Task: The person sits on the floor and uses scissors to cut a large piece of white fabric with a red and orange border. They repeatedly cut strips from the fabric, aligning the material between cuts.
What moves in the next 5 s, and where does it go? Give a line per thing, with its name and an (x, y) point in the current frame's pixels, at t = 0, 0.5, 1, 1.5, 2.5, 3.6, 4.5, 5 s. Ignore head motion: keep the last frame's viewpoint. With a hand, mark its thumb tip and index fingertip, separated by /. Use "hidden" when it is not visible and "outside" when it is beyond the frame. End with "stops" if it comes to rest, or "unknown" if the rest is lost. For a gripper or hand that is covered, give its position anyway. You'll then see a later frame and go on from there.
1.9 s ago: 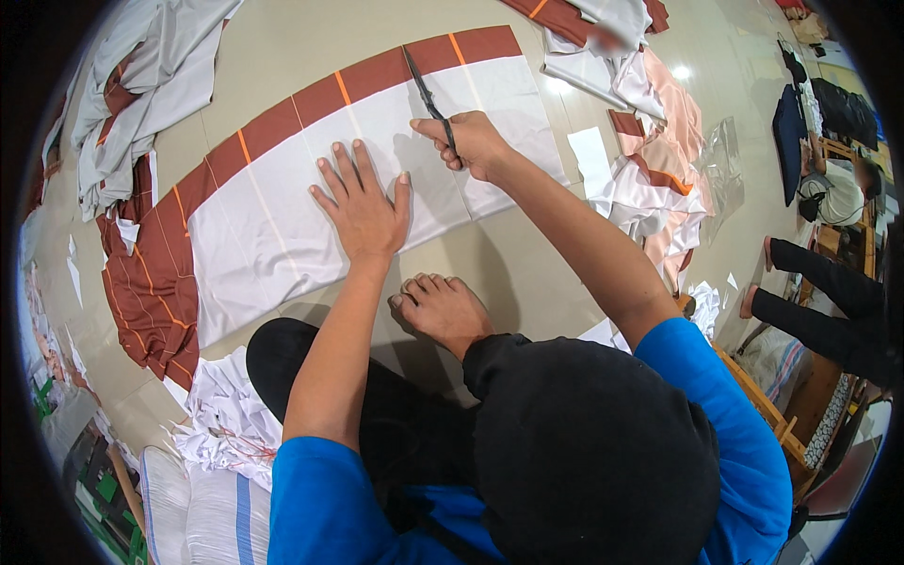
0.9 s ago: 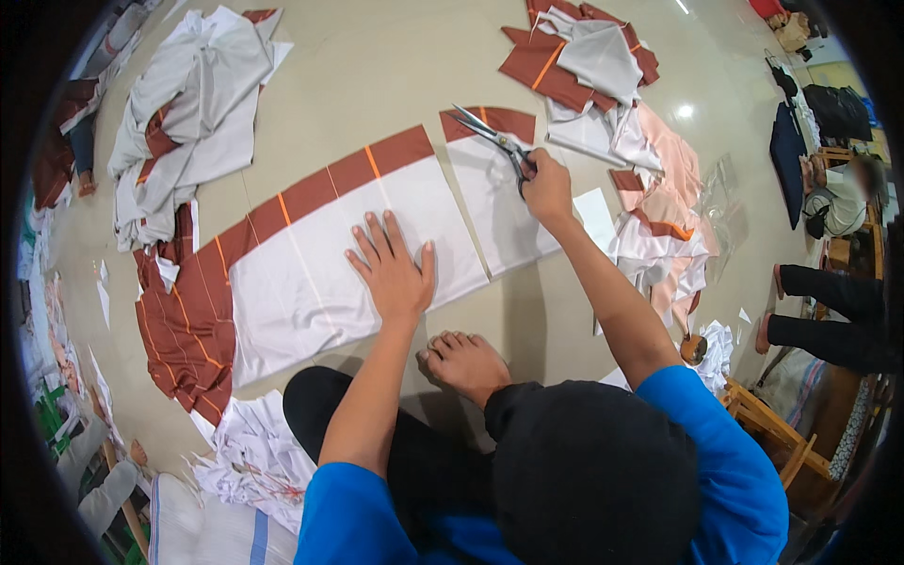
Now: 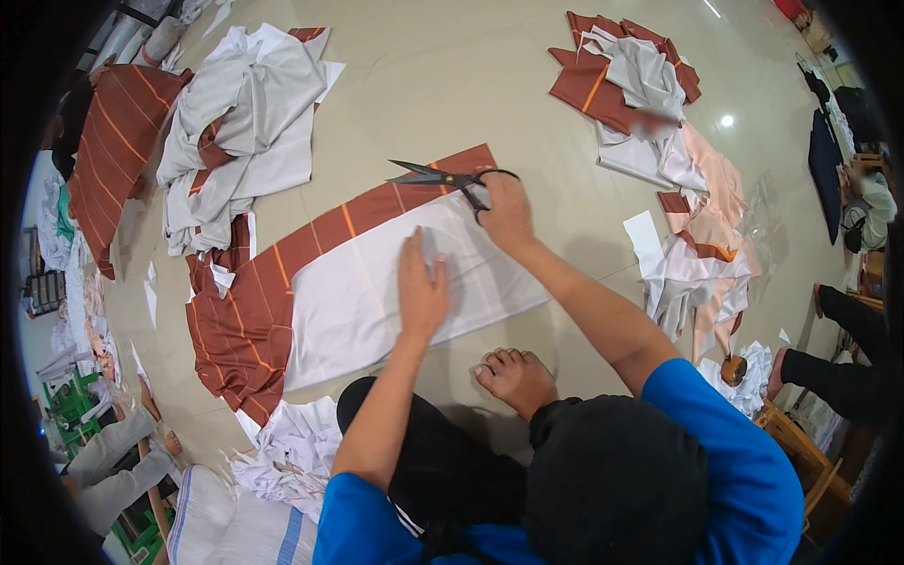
black-handled scissors: (455, 179) (523, 155) (517, 160) (528, 156) (560, 345) (544, 351) (539, 344) (538, 345)
large white and red striped fabric: (388, 275) (424, 252) (422, 252) (423, 250) (434, 253) (435, 264) (434, 265) hidden
left hand: (439, 261)/(417, 229) (349, 263)/(342, 259) (344, 251)/(340, 249) (344, 244)/(340, 244) (440, 253)/(405, 223) stops
right hand: (482, 202)/(483, 179) (539, 172)/(551, 155) (547, 167)/(549, 158) (555, 164)/(556, 153) (553, 364)/(562, 377) (539, 367)/(544, 386) (532, 363)/(543, 382) (530, 364)/(545, 384)

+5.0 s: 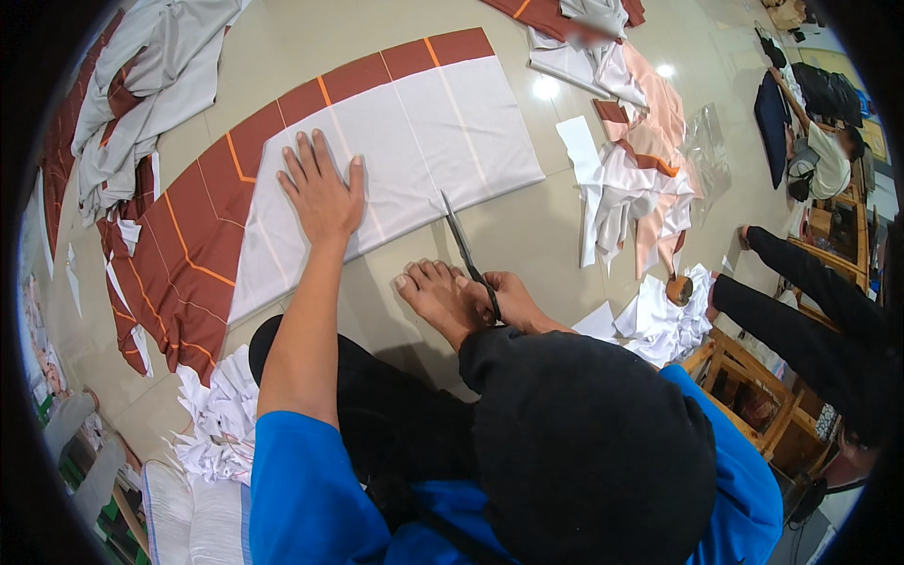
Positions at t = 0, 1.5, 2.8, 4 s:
black-handled scissors: (468, 258) (466, 260) (463, 252) (456, 242)
right hand: (460, 280)/(479, 302) (462, 286)/(478, 304) (454, 275)/(476, 294) (446, 266)/(468, 283)

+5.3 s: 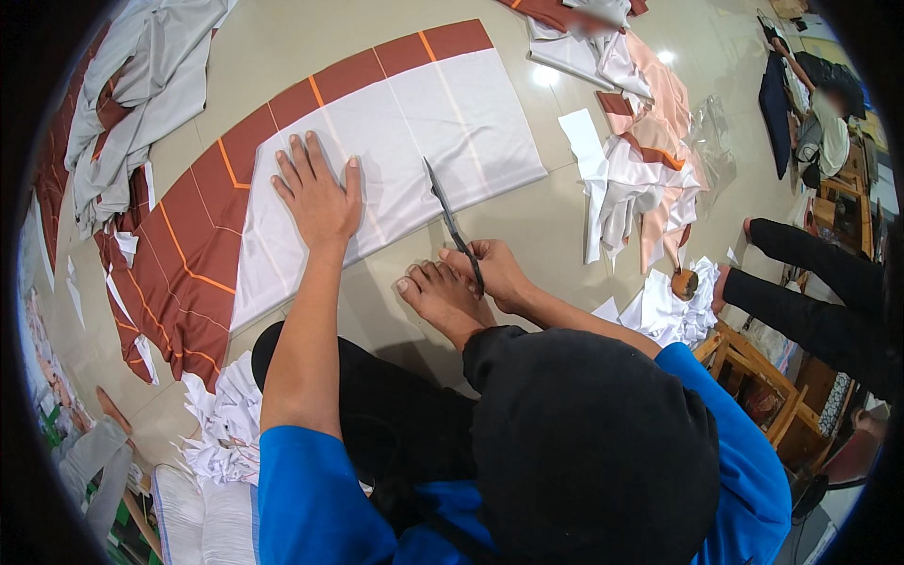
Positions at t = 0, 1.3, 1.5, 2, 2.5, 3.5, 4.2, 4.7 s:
black-handled scissors: (453, 229) (448, 215) (447, 212) (444, 203) (439, 190) (432, 176) (429, 164) (428, 165)
right hand: (443, 251)/(461, 270) (437, 241)/(461, 256) (435, 236)/(460, 253) (431, 227)/(457, 244) (426, 214)/(453, 233) (418, 197)/(444, 215) (414, 185)/(441, 203) (411, 183)/(438, 202)

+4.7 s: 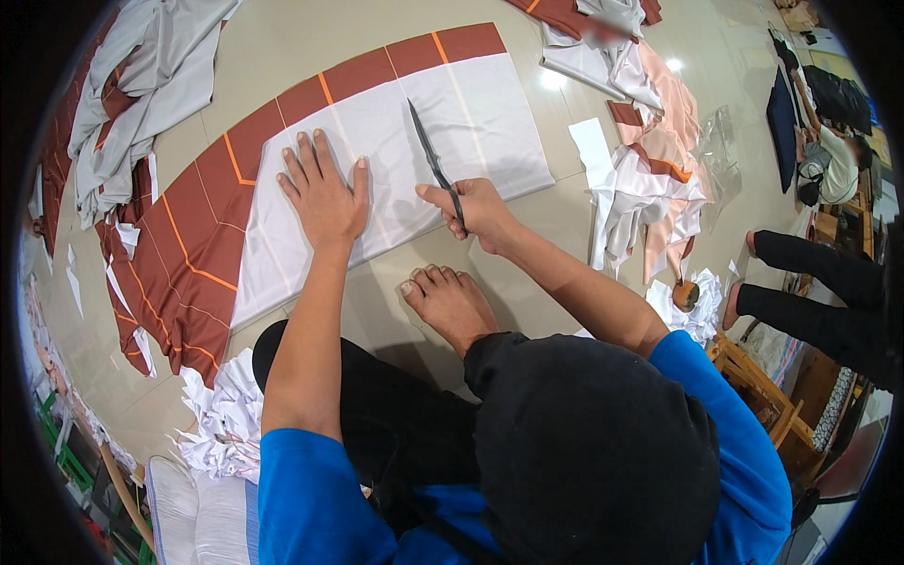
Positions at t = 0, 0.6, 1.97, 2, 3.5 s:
black-handled scissors: (436, 168) (430, 154) (428, 151) (429, 150) (424, 134)
right hand: (419, 187)/(446, 206) (412, 174)/(439, 192) (412, 159)/(435, 186) (412, 160)/(435, 186) (406, 152)/(431, 168)

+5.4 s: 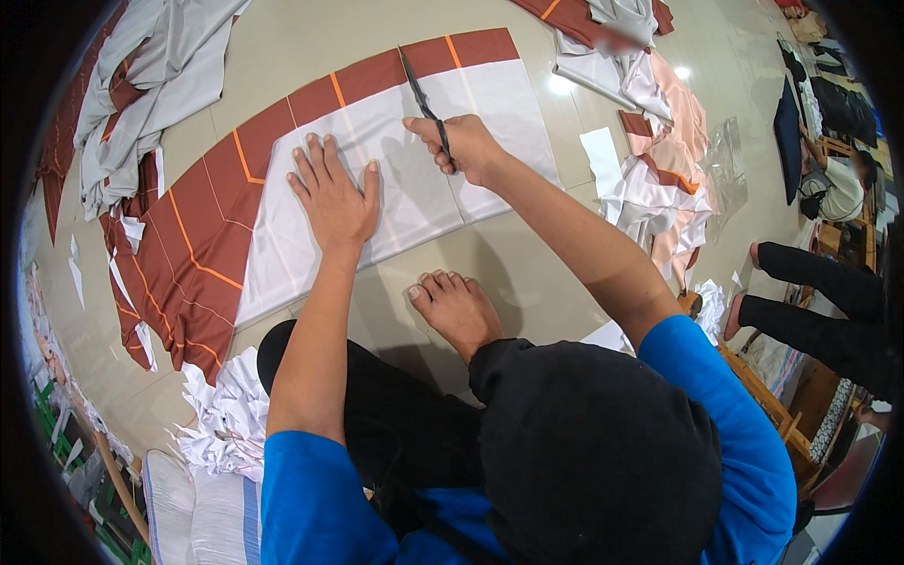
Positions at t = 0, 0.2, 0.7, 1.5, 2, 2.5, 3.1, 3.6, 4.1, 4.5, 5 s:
black-handled scissors: (425, 110) (425, 105) (427, 105) outside (379, 104) (412, 104) (487, 73) (497, 76) (490, 73) (481, 74) (477, 73)
large white and red striped fabric: hidden hidden (333, 185) (300, 202) (281, 212) (285, 194) (321, 169) (304, 169) (343, 152) (340, 148) (336, 160)
cut white and red fabric strip: (497, 116) (497, 116) (497, 116) (608, 0) outside stops
right hand: (405, 124)/(430, 142) (403, 118)/(429, 135) (410, 120)/(436, 136) outside (400, 128)/(418, 109) (441, 122)/(443, 93) (495, 92)/(515, 74) (501, 94)/(519, 76) (498, 94)/(513, 70) (491, 97)/(505, 73) (487, 96)/(503, 71)

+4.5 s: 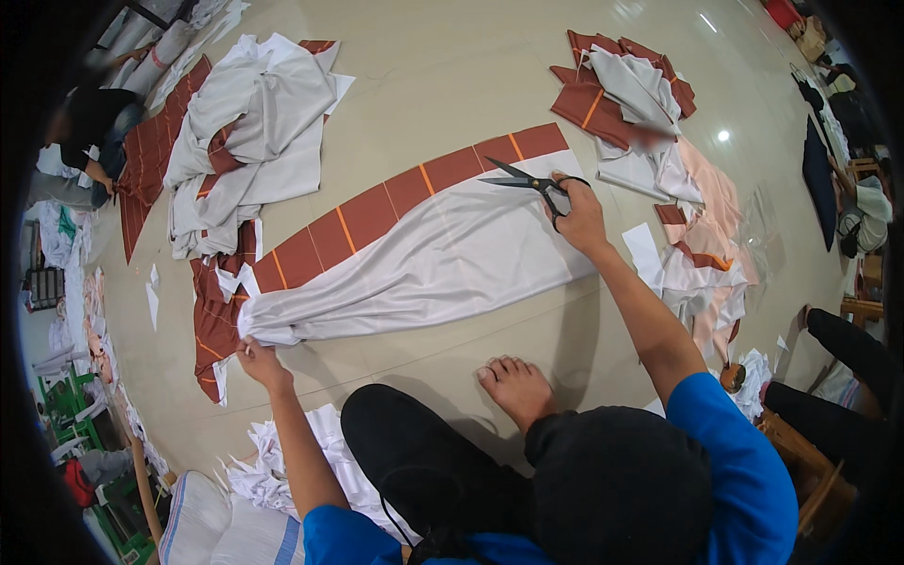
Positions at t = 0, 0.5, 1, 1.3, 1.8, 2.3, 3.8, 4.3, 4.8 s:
black-handled scissors: (538, 184) (535, 183) (542, 153) (544, 155) (546, 154) (570, 291) (548, 336) stops
left hand: (247, 334)/(251, 335) (226, 366)/(222, 353) (295, 280)/(286, 268) (291, 278)/(286, 275) (298, 274)/(282, 257) (392, 246)/(364, 216) unknown
right hand: (548, 204)/(558, 182) (544, 204)/(556, 181) (551, 176)/(567, 161) (551, 175)/(568, 161) (552, 176)/(569, 159) (564, 319)/(580, 329) (541, 355)/(559, 372) stops

